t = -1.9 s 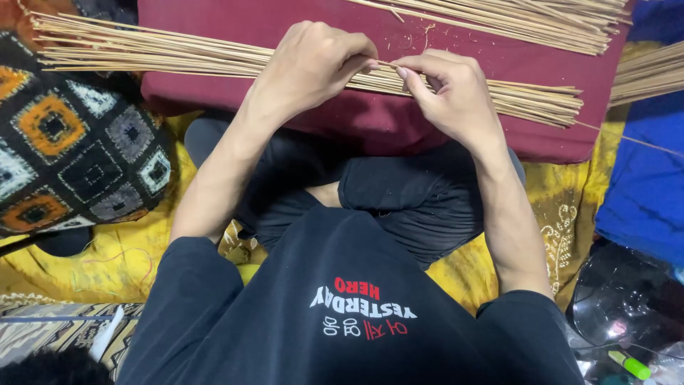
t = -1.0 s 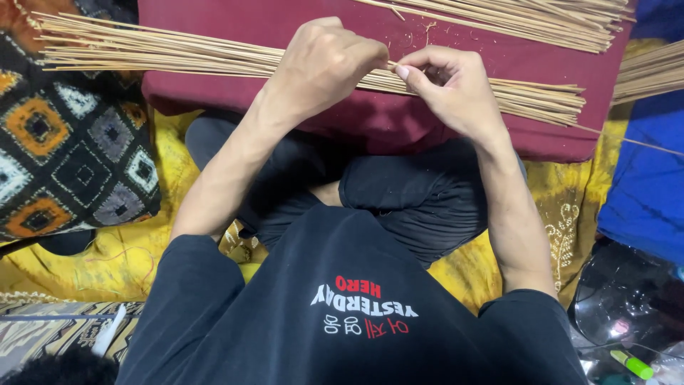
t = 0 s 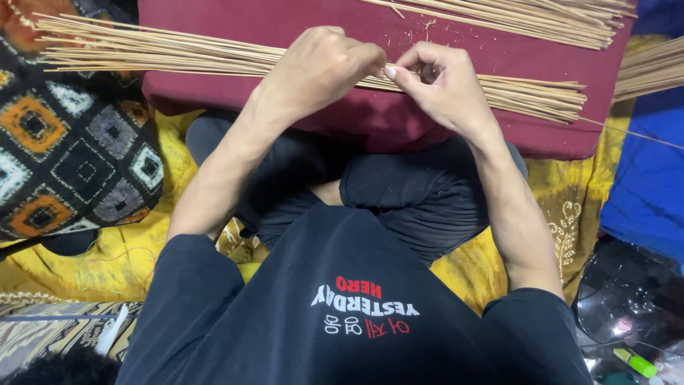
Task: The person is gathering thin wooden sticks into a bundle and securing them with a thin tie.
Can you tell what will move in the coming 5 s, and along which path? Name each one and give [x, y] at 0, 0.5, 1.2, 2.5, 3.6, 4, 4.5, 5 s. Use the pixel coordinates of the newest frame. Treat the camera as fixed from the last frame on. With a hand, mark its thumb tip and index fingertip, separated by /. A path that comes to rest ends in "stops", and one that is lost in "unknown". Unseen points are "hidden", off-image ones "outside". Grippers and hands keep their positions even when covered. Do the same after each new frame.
thin wooden stick: [531, 106] [529, 109] [519, 107] [527, 80] [531, 83] [530, 82] [531, 98] [529, 91]
left hand: [376, 66]/[369, 63] [376, 58]/[374, 54] [375, 38]/[373, 32] [375, 56]/[369, 48] [380, 47]/[375, 50] [384, 46]/[381, 44] [382, 40]/[385, 37] [378, 26]/[378, 19]
right hand: [389, 73]/[395, 80] [396, 67]/[390, 64] [396, 62]/[391, 51] [410, 56]/[398, 43] [406, 53]/[397, 43] [405, 55]/[400, 44] [407, 55]/[402, 41] [410, 53]/[408, 39]

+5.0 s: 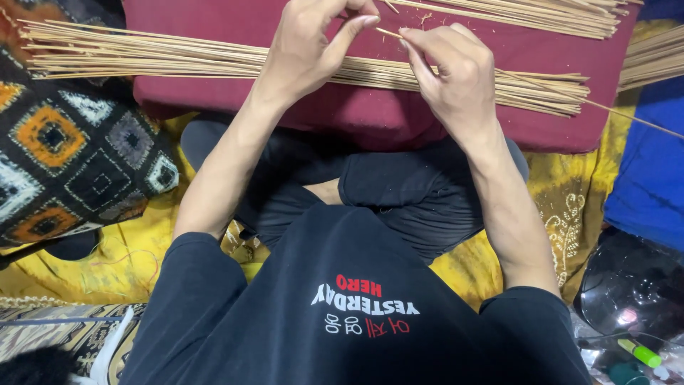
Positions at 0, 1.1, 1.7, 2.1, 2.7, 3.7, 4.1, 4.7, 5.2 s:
thin wooden stick: [529, 82] [529, 81] [527, 79] [525, 80] [518, 83] [465, 71] [409, 64] [298, 38] [273, 46]
left hand: [372, 19]/[372, 12] [370, 38]/[371, 36] [370, 44]/[371, 36] [381, 56]/[375, 51] [363, 29]/[365, 23] [337, 44]/[359, 43] [343, 61]/[356, 54] [317, 33]/[334, 33] [367, 55]/[380, 57]
right hand: [407, 46]/[404, 32] [402, 52]/[398, 40] [400, 48]/[399, 41] [404, 56]/[404, 51] [415, 45]/[409, 39] [396, 62]/[386, 53] [392, 68]/[379, 58] [401, 65]/[389, 60] [391, 70]/[380, 69]

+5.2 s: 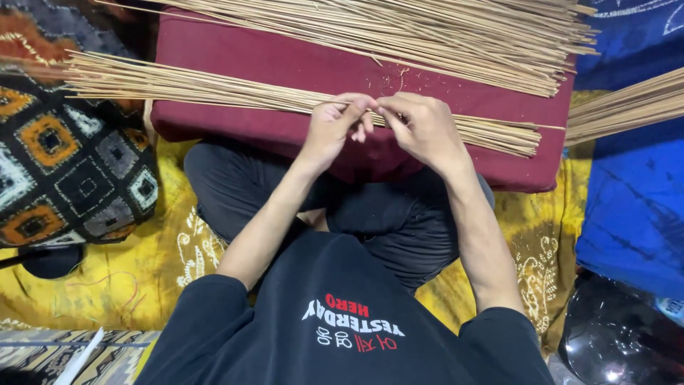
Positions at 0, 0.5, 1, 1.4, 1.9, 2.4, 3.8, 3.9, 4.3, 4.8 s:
thin wooden stick: [283, 89] [236, 72] [217, 62] [215, 61] [262, 46] [209, 71] hidden hidden hidden hidden
left hand: [363, 99]/[374, 102] [362, 100]/[376, 103] [328, 77]/[344, 78] [344, 86]/[357, 88] [355, 104]/[368, 92] [359, 102]/[373, 92] [355, 84]/[363, 72] [363, 79]/[373, 60] [378, 80]/[373, 69] [360, 48]/[362, 48]
right hand: [384, 112]/[374, 111] [386, 116]/[379, 106] [404, 102]/[396, 92] [453, 76]/[439, 76] [440, 90]/[429, 82] [400, 116]/[403, 97] [420, 104]/[429, 100] [414, 92]/[418, 82] [415, 68]/[416, 64] [421, 61]/[421, 59]

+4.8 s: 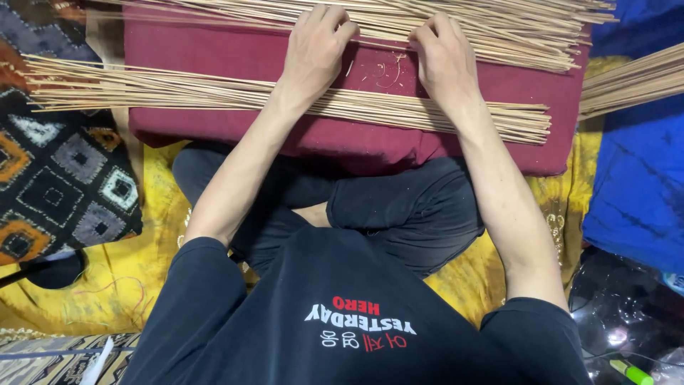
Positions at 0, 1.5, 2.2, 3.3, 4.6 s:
thin wooden stick: [246, 26] [209, 69] [212, 66] [216, 61] [219, 56]
left hand: [348, 30]/[351, 31] [352, 73]/[361, 64] [360, 77]/[361, 73] [371, 74]/[356, 72] [376, 75]/[382, 65]
right hand: [415, 41]/[415, 39] [414, 67]/[411, 66] [409, 73]/[409, 66] [409, 67]/[409, 63] [417, 81]/[414, 69]

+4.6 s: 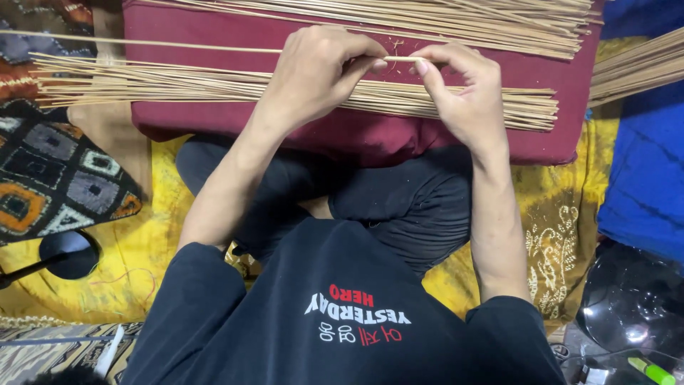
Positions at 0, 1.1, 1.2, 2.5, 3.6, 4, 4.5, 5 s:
thin wooden stick: [217, 47] [217, 53] [219, 52] [260, 60] [320, 65] [312, 72] [303, 68] [304, 70]
left hand: [377, 63]/[382, 52] [376, 67]/[373, 61] [382, 71]/[380, 65] [348, 67]/[351, 57] [336, 66]/[334, 61] [356, 79]/[354, 74] [357, 75]/[355, 73] [355, 72]/[360, 72]
right hand: [419, 68]/[416, 56] [466, 43]/[459, 39] [435, 68]/[429, 49] [415, 68]/[413, 64] [412, 72]/[409, 67] [396, 81]/[391, 75] [399, 82]/[391, 79] [402, 79]/[393, 76]

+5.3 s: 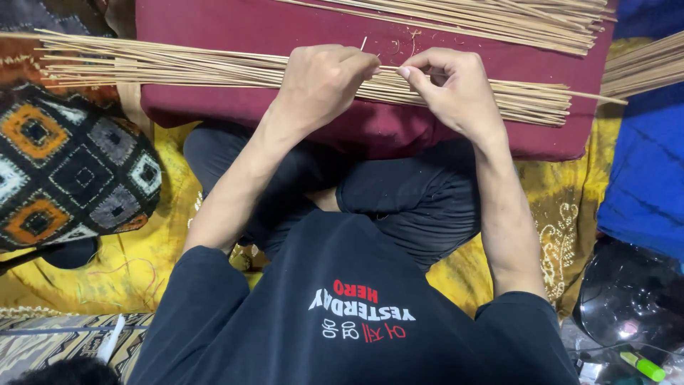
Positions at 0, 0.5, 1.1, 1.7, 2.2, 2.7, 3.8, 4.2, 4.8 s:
thin wooden stick: [314, 60] [324, 63] [324, 65] [391, 72] [443, 77] [494, 100] [508, 102] stops
left hand: [365, 66]/[369, 65] [370, 70]/[368, 70] [373, 76]/[373, 70] [355, 71]/[358, 65] [349, 63]/[352, 60] [359, 79]/[359, 74] [345, 80]/[348, 75] [348, 86]/[349, 82] [352, 91]/[359, 88]
right hand: [405, 73]/[400, 72] [399, 74]/[405, 77] [401, 76]/[391, 67] [403, 75]/[400, 70] [407, 72]/[402, 68] [404, 88]/[389, 79] [393, 84]/[390, 85] [395, 88]/[384, 81] [385, 94]/[376, 90]

